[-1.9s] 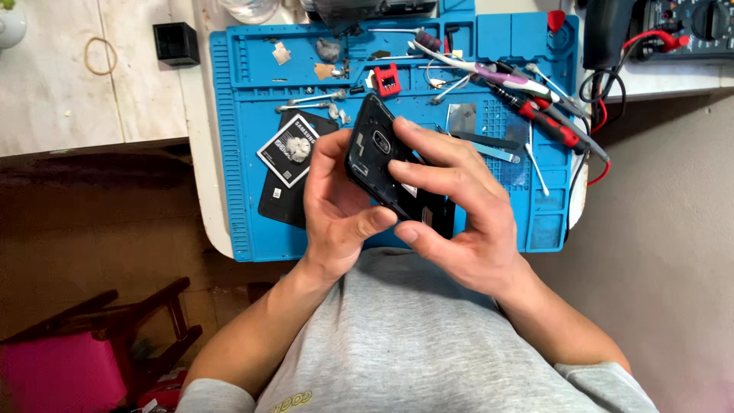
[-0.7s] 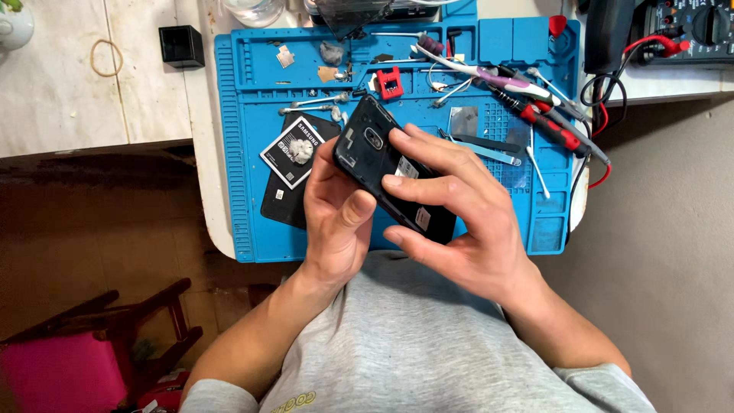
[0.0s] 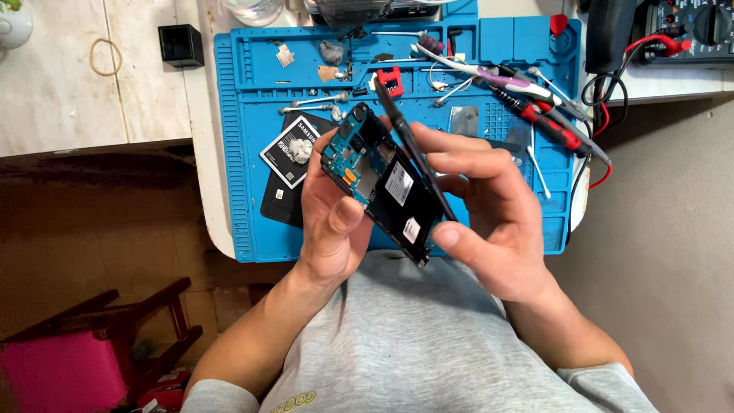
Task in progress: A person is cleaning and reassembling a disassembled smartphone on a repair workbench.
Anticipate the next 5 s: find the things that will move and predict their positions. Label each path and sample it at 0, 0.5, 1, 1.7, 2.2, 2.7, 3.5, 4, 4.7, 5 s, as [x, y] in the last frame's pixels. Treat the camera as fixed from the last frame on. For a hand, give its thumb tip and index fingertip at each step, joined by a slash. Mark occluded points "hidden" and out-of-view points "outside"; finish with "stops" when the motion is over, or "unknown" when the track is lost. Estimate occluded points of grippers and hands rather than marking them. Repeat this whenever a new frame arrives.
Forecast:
black plastic phone housing frame: [415, 155] [423, 162] [434, 141] [439, 143] [441, 150] [434, 156] [394, 176] [385, 183] [398, 181] [401, 190]
smartphone chassis with circuit board: [381, 184] [377, 187] [372, 192] [369, 192] [364, 194] [370, 194] [367, 189] [398, 191] [386, 182] [399, 190]
left hand: [353, 205]/[349, 131] [358, 207]/[336, 140] [346, 199]/[343, 145] [327, 184]/[348, 134] [318, 180]/[349, 127] [326, 188]/[348, 133] [365, 212]/[341, 122] [377, 233]/[344, 141] [396, 197]/[345, 144] [371, 175]/[346, 151]
right hand: [442, 230]/[437, 168] [468, 205]/[440, 159] [492, 161]/[447, 128] [495, 138]/[452, 133] [503, 172]/[457, 117] [486, 189]/[446, 144] [429, 239]/[415, 180] [401, 255]/[397, 206] [402, 238]/[412, 184] [423, 227]/[423, 171]

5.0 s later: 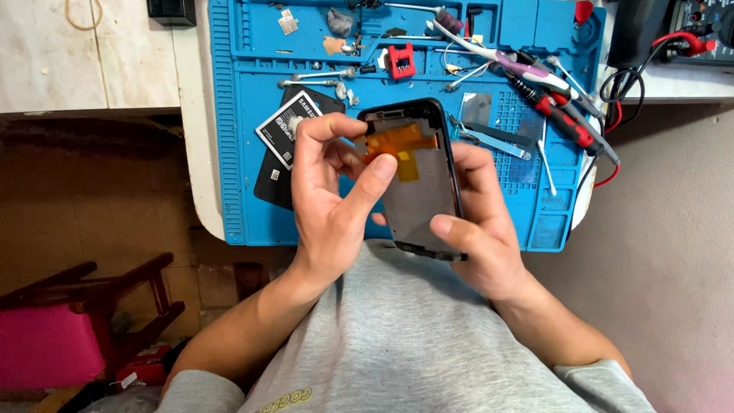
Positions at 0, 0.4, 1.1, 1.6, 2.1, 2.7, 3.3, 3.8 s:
black plastic phone housing frame: [415, 179] [407, 172] [399, 170] [384, 161] [405, 134] [411, 127] [421, 150] [408, 145]
smartphone chassis with circuit board: [413, 179] [406, 172] [398, 170] [384, 161] [405, 134] [411, 127] [421, 150] [408, 145]
left hand: [385, 161]/[358, 132] [378, 162]/[340, 125] [376, 153]/[356, 109] [354, 139]/[334, 101] [378, 167]/[357, 120] [405, 201]/[398, 190] [397, 215]/[404, 207] [410, 206]/[411, 173]
right hand: [436, 220]/[438, 159] [439, 201]/[427, 149] [437, 191]/[429, 137] [423, 224]/[415, 244] [450, 186]/[430, 226] [455, 217]/[425, 220] [451, 245]/[428, 257] [443, 230]/[436, 248]

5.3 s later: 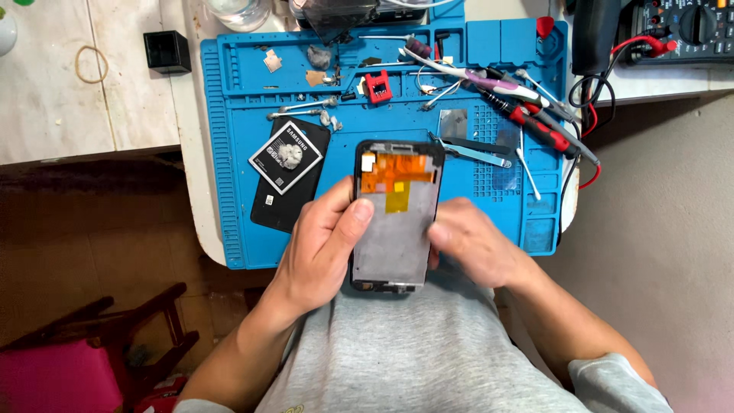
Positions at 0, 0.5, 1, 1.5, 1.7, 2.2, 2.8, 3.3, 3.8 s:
black plastic phone housing frame: [395, 216] [405, 237] [409, 258] [405, 258] [404, 258] [403, 258] [399, 257] [393, 228] [422, 184]
smartphone chassis with circuit board: [395, 216] [405, 237] [409, 258] [405, 258] [404, 258] [403, 258] [399, 257] [393, 228] [422, 184]
left hand: [361, 201]/[383, 211] [382, 217]/[378, 245] [373, 201]/[371, 224] [369, 208]/[361, 230] [366, 206]/[360, 227] [379, 217]/[366, 229] [371, 216]/[363, 230] [359, 186]/[356, 204] [386, 228]/[372, 239]
right hand: [427, 232]/[429, 264] [449, 192]/[441, 221] [442, 204]/[443, 237] [437, 206]/[455, 241] [431, 211]/[449, 241] [428, 210]/[444, 241] [425, 216]/[436, 245] [415, 234]/[436, 260] [447, 193]/[453, 222]

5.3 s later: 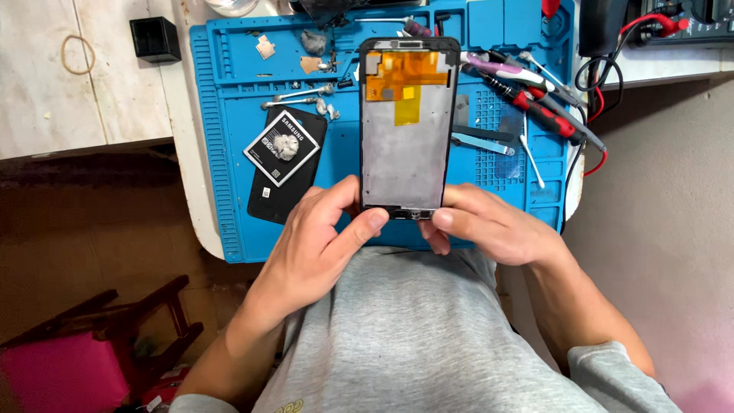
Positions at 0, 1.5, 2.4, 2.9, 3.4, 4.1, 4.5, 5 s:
black plastic phone housing frame: [407, 128] [403, 131] [403, 127] [414, 149] [397, 179] [400, 199] [409, 214] [402, 233]
smartphone chassis with circuit board: [407, 128] [403, 131] [403, 127] [414, 149] [397, 179] [400, 199] [409, 214] [402, 233]
left hand: [381, 211]/[371, 226] [383, 212]/[375, 220] [375, 201]/[359, 229] [388, 221]/[365, 244] [364, 170]/[354, 183] [367, 176]/[351, 198] [379, 188]/[370, 204] [372, 186]/[367, 208]
right hand: [434, 212]/[431, 243] [425, 215]/[440, 239] [424, 200]/[441, 233] [442, 185]/[453, 216] [437, 206]/[453, 231] [420, 195]/[449, 222] [429, 185]/[454, 211] [425, 195]/[426, 217]

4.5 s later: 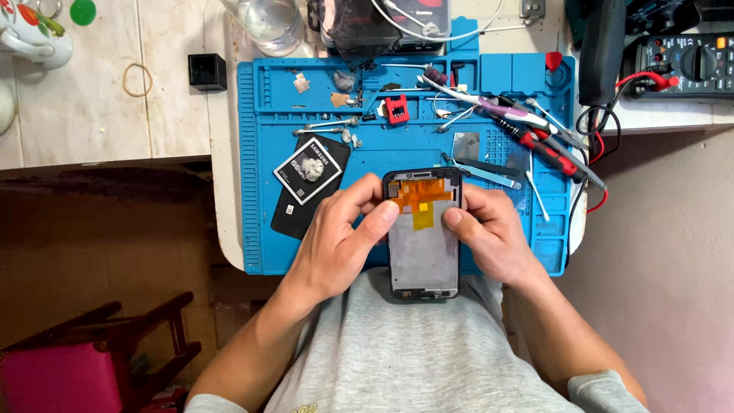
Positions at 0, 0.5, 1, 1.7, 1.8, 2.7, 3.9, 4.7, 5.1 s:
black plastic phone housing frame: [423, 234] [416, 251] [414, 250] [412, 248] [412, 248] [408, 244] [411, 243] [412, 238] [412, 237]
smartphone chassis with circuit board: [423, 234] [416, 251] [414, 250] [412, 248] [412, 248] [408, 244] [411, 243] [412, 238] [412, 237]
left hand: [399, 208]/[388, 222] [392, 206]/[386, 227] [391, 209]/[394, 207] [387, 195]/[390, 205] [386, 194]/[387, 206] [380, 195]/[395, 187] [383, 196]/[391, 188] [383, 201]/[388, 196] [384, 200]/[386, 200]
right hand: [442, 209]/[464, 234] [437, 218]/[438, 239] [443, 220]/[447, 243] [430, 211]/[436, 225] [429, 211]/[436, 226] [425, 212]/[412, 192] [421, 207]/[399, 181] [424, 208]/[407, 191] [423, 208]/[407, 195]

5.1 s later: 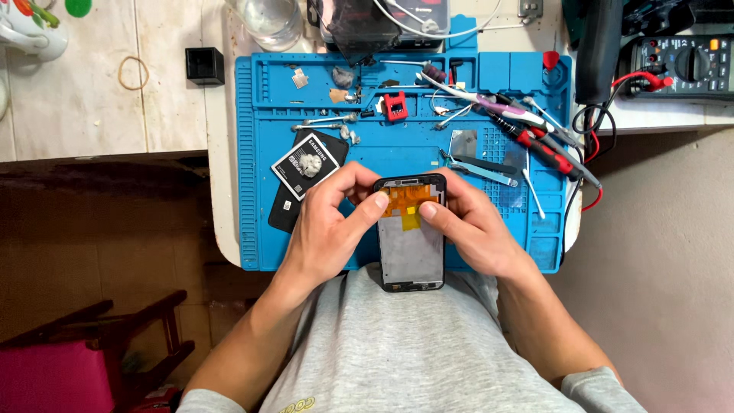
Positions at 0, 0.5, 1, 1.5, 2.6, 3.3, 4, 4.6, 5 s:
black plastic phone housing frame: [412, 233] [411, 235] [410, 236] [411, 236] [418, 240] [412, 242] [420, 220] [423, 207] [421, 196]
smartphone chassis with circuit board: [412, 233] [411, 235] [410, 236] [411, 236] [418, 240] [412, 242] [420, 220] [423, 207] [421, 196]
left hand: [384, 195]/[386, 195] [384, 203]/[383, 197] [386, 208]/[384, 198] [381, 213]/[385, 197] [388, 225]/[392, 191] [375, 206]/[381, 197] [394, 226]/[393, 202] [393, 210]/[389, 192] [391, 205]/[379, 198]
right hand: [423, 204]/[407, 191] [422, 208]/[406, 194] [422, 208]/[405, 194] [426, 207]/[410, 196] [429, 205]/[414, 189] [416, 227]/[409, 204] [427, 202]/[418, 177] [427, 202]/[426, 170] [415, 207]/[414, 198]

